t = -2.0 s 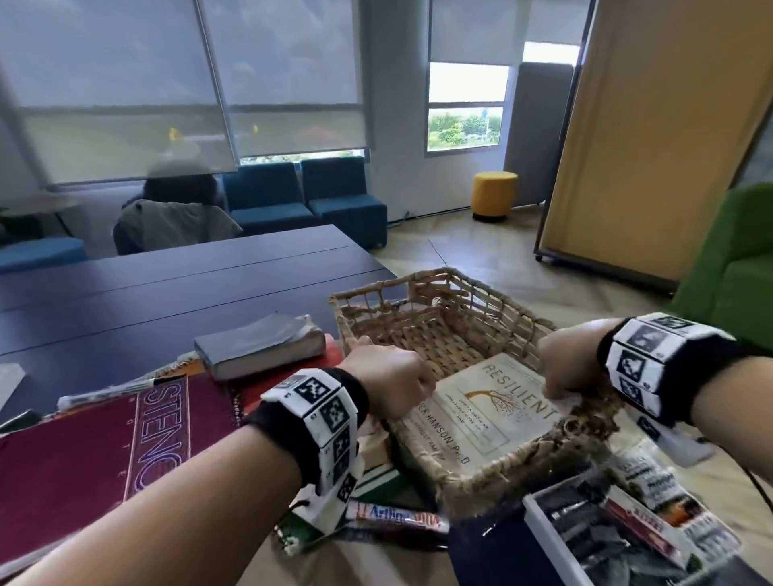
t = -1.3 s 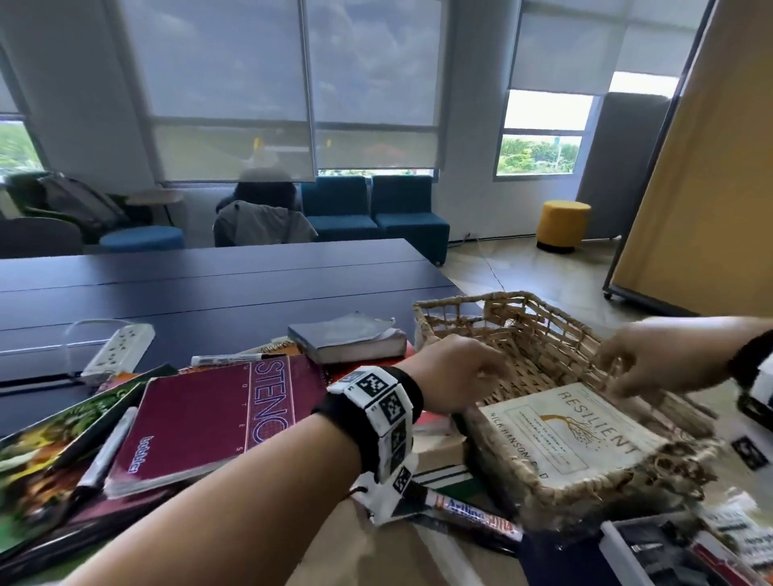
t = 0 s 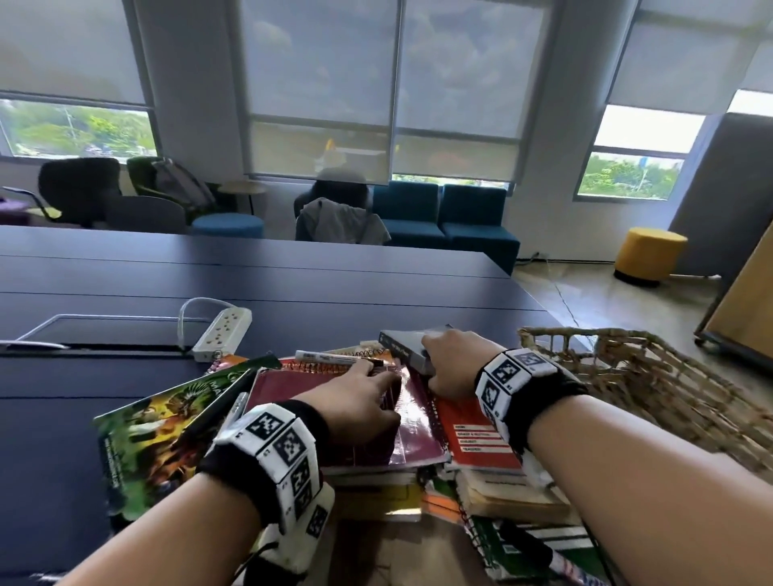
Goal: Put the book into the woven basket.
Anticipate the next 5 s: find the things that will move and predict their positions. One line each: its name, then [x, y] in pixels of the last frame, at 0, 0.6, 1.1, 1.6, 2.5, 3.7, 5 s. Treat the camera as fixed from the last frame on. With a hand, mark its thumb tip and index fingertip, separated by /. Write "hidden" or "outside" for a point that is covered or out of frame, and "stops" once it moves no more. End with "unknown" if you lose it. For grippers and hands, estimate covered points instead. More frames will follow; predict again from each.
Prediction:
dark-covered paperback book: [411, 347] [442, 318] [453, 307] [595, 316] [612, 400] [591, 409] [587, 407]
left hand: [402, 414]/[403, 370] [418, 349]/[405, 355] [482, 285]/[497, 288] [593, 285]/[618, 250] [591, 404]/[554, 356] [597, 419]/[560, 370] [606, 415]/[573, 370]
right hand: [432, 377]/[431, 364] [469, 316]/[476, 311] [492, 332]/[486, 303] [704, 320]/[664, 306] [659, 378]/[688, 404] [646, 452]/[592, 405] [653, 420]/[625, 419]

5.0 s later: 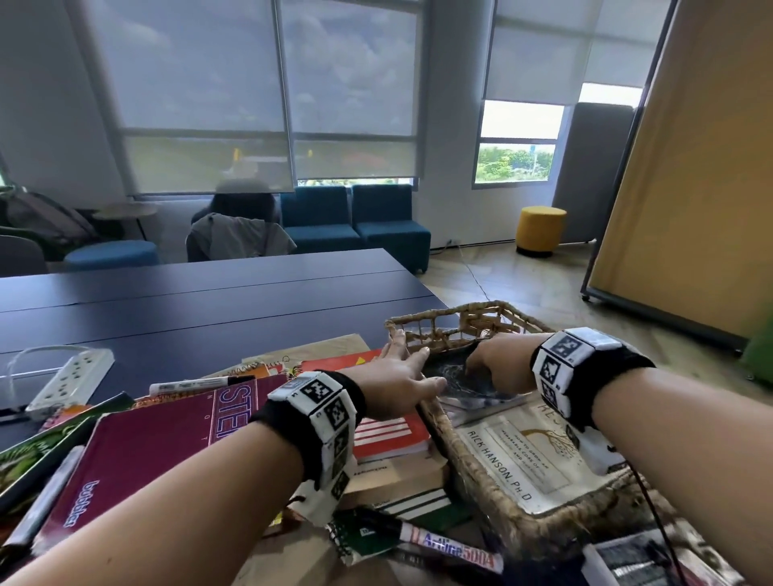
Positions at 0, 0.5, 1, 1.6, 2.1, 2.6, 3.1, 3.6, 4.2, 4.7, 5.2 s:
dark-covered paperback book: [459, 377] hidden hidden hidden hidden [483, 379] [483, 379] [483, 379] [483, 379] [483, 379] hidden
red spiral notebook: [377, 417] [377, 417] [377, 417] [367, 411] [351, 384] [387, 304] [570, 398] [558, 438] [547, 456] stops
maroon steno pad: [163, 447] [163, 447] [163, 447] [179, 454] [137, 439] [155, 356] [264, 381] [341, 392] [396, 330] [508, 314] [489, 362]
left hand: [446, 383]/[427, 347] [298, 350]/[309, 332] [264, 442]/[280, 374] [265, 419]/[269, 371] [228, 350]/[222, 339] [197, 253]/[195, 238] [257, 264]/[264, 249] [328, 276]/[331, 261] [395, 225]/[399, 201] [450, 349]/[445, 306] [452, 394]/[440, 389]
right hand: [491, 378]/[475, 381] [339, 338]/[325, 337] [331, 407]/[317, 345] [332, 419]/[336, 351] [320, 335]/[326, 318] [406, 234]/[411, 228] [597, 337]/[596, 345] [609, 411]/[599, 392] [463, 292]/[449, 285] [566, 304]/[555, 296] [532, 364]/[538, 349]

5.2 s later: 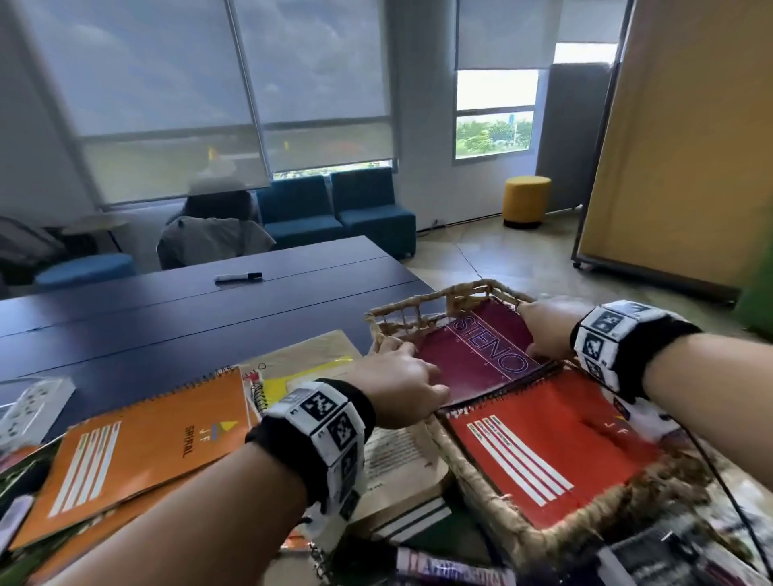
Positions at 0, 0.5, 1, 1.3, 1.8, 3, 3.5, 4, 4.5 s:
worn coverless book: [399, 465] [399, 465] [399, 465] [399, 465] [399, 465] [399, 465] [356, 443] [326, 423] [283, 340]
orange spiral notebook: [139, 449] [139, 449] [139, 449] [139, 449] [139, 449] [139, 449] [133, 459] [108, 424] [62, 317]
left hand: [442, 387]/[430, 382] [447, 388]/[436, 394] [449, 386]/[438, 380] [417, 361]/[422, 335] [243, 403]/[246, 366] [222, 450]/[219, 382] [222, 439]/[204, 371] [188, 333]/[165, 351] [101, 211]/[107, 253]
right hand: [527, 344]/[532, 327] [499, 381]/[497, 343] [501, 384]/[501, 349] [462, 339]/[464, 322] [299, 389]/[294, 360] [320, 437]/[298, 365] [318, 443]/[316, 380] [295, 397]/[298, 347] [300, 254]/[332, 240]

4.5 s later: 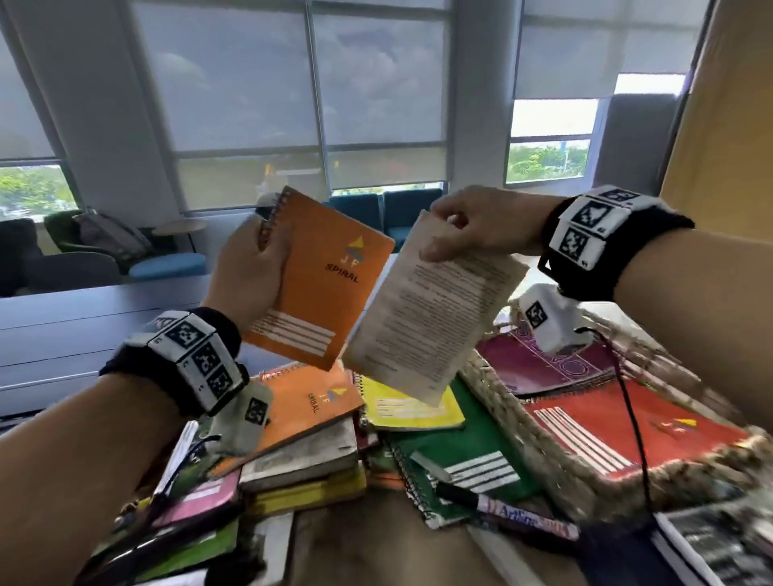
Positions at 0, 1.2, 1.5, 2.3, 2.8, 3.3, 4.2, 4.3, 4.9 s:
worn coverless book: [432, 308] [646, 414] [650, 417] [628, 411] stops
orange spiral notebook: [316, 278] [523, 309] [529, 314] [522, 333] [551, 303] [570, 343] [537, 331] [536, 330] hidden
left hand: [287, 217]/[286, 246] [447, 241]/[447, 258] [454, 242]/[458, 257] [468, 253]/[467, 265] [486, 252]/[486, 252] [517, 375]/[496, 343] [510, 379]/[481, 332] [510, 380]/[481, 333] [509, 379]/[490, 337]
right hand: [420, 255]/[439, 248] [657, 395]/[648, 383] [659, 396]/[656, 383] [634, 358]/[616, 335] [580, 261]/[565, 252] [610, 324]/[593, 312] [494, 385]/[487, 347] [490, 378]/[493, 341] unknown

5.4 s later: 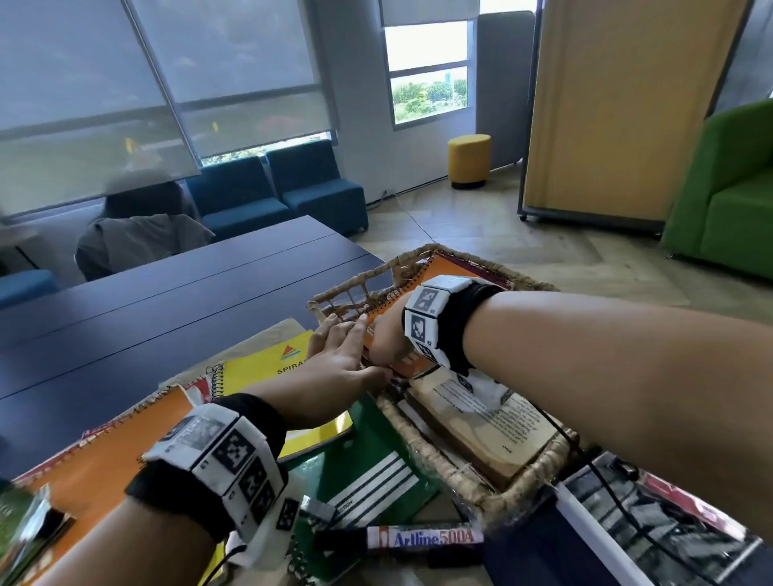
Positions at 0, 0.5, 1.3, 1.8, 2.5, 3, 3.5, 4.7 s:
orange spiral notebook: hidden [404, 311] [405, 311] [431, 322] stops
Artline 500A marker: [401, 536] [401, 536] [401, 536] [401, 536] [396, 539] [357, 476] [420, 327] [438, 434]
thin black pen: [425, 558] [425, 558] [425, 558] [425, 558] [425, 558] [425, 558] outside hidden
left hand: [400, 366]/[367, 312] [399, 380]/[367, 316] [395, 376]/[364, 319] [318, 357]/[331, 344] [137, 534]/[135, 543] [328, 574]/[342, 561] outside/[418, 574] [364, 325]/[349, 320]

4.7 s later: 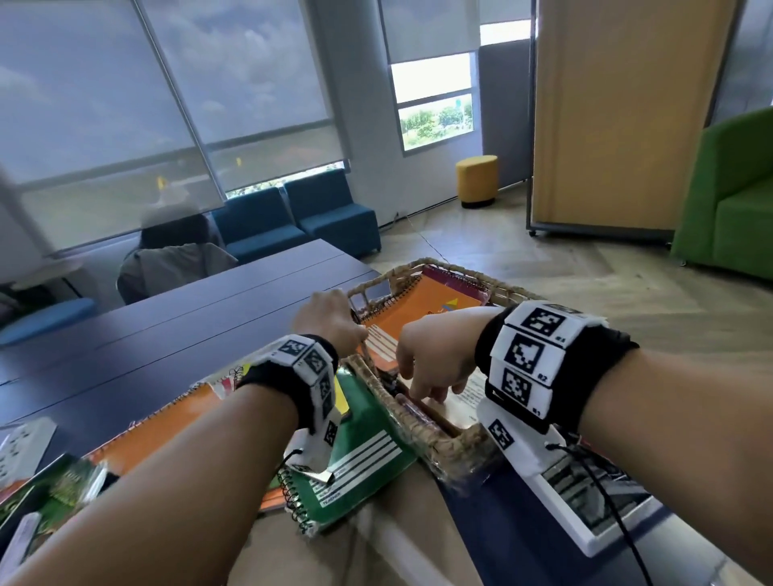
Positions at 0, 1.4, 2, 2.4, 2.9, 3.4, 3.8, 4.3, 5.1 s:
strip of staples: [316, 475] [316, 475] [316, 475] [316, 475] [368, 465] [439, 451] [518, 436] hidden hidden
left hand: [360, 327]/[347, 323] [378, 358]/[359, 354] [268, 356]/[272, 372] [222, 482]/[231, 471] [256, 479]/[255, 467] [317, 408]/[322, 395] [466, 401]/[466, 380] [469, 413]/[469, 397] [451, 422]/[456, 418]
right hand: [411, 389]/[414, 378] [411, 384]/[419, 378] [268, 394]/[277, 397] [298, 469]/[318, 470] [294, 472]/[308, 472] [324, 472]/[333, 466] [516, 451]/[506, 436] [556, 454]/[526, 439] [462, 439]/[454, 444]

